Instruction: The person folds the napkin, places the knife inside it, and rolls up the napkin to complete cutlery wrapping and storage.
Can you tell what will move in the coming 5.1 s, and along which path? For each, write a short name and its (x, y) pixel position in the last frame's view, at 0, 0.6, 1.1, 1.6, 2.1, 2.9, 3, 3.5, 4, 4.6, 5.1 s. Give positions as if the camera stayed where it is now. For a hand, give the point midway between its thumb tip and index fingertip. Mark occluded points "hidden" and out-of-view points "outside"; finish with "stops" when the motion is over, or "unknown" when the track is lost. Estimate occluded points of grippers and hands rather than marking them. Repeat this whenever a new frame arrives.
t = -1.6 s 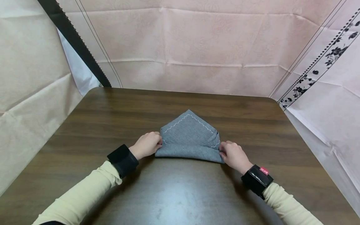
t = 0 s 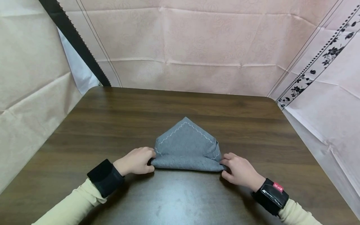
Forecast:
gray cloth napkin with white stitching: (188, 149) (188, 148) (188, 145) (187, 144) (187, 143) (187, 142) (188, 142) (188, 145) (188, 152) (187, 151) (187, 149)
left hand: (151, 165) (150, 161) (149, 157) (151, 153) (153, 149) (161, 146) (162, 148) (160, 151) (158, 158) (158, 150) (158, 143)
right hand: (221, 167) (222, 165) (223, 160) (222, 154) (221, 153) (215, 150) (215, 151) (215, 156) (218, 162) (218, 154) (217, 147)

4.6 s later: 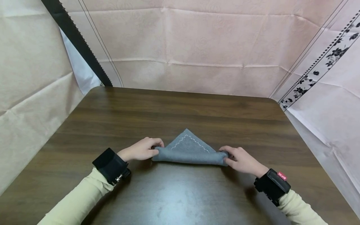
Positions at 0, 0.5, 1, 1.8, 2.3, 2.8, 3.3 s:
gray cloth napkin with white stitching: (189, 152) (189, 149) (189, 147) (189, 149) (189, 160) (188, 151) (187, 147)
left hand: (160, 150) (160, 144) (162, 140) (165, 150) (161, 159) (162, 145) (163, 139)
right hand: (220, 156) (219, 148) (218, 145) (214, 155) (214, 160) (213, 143) (210, 138)

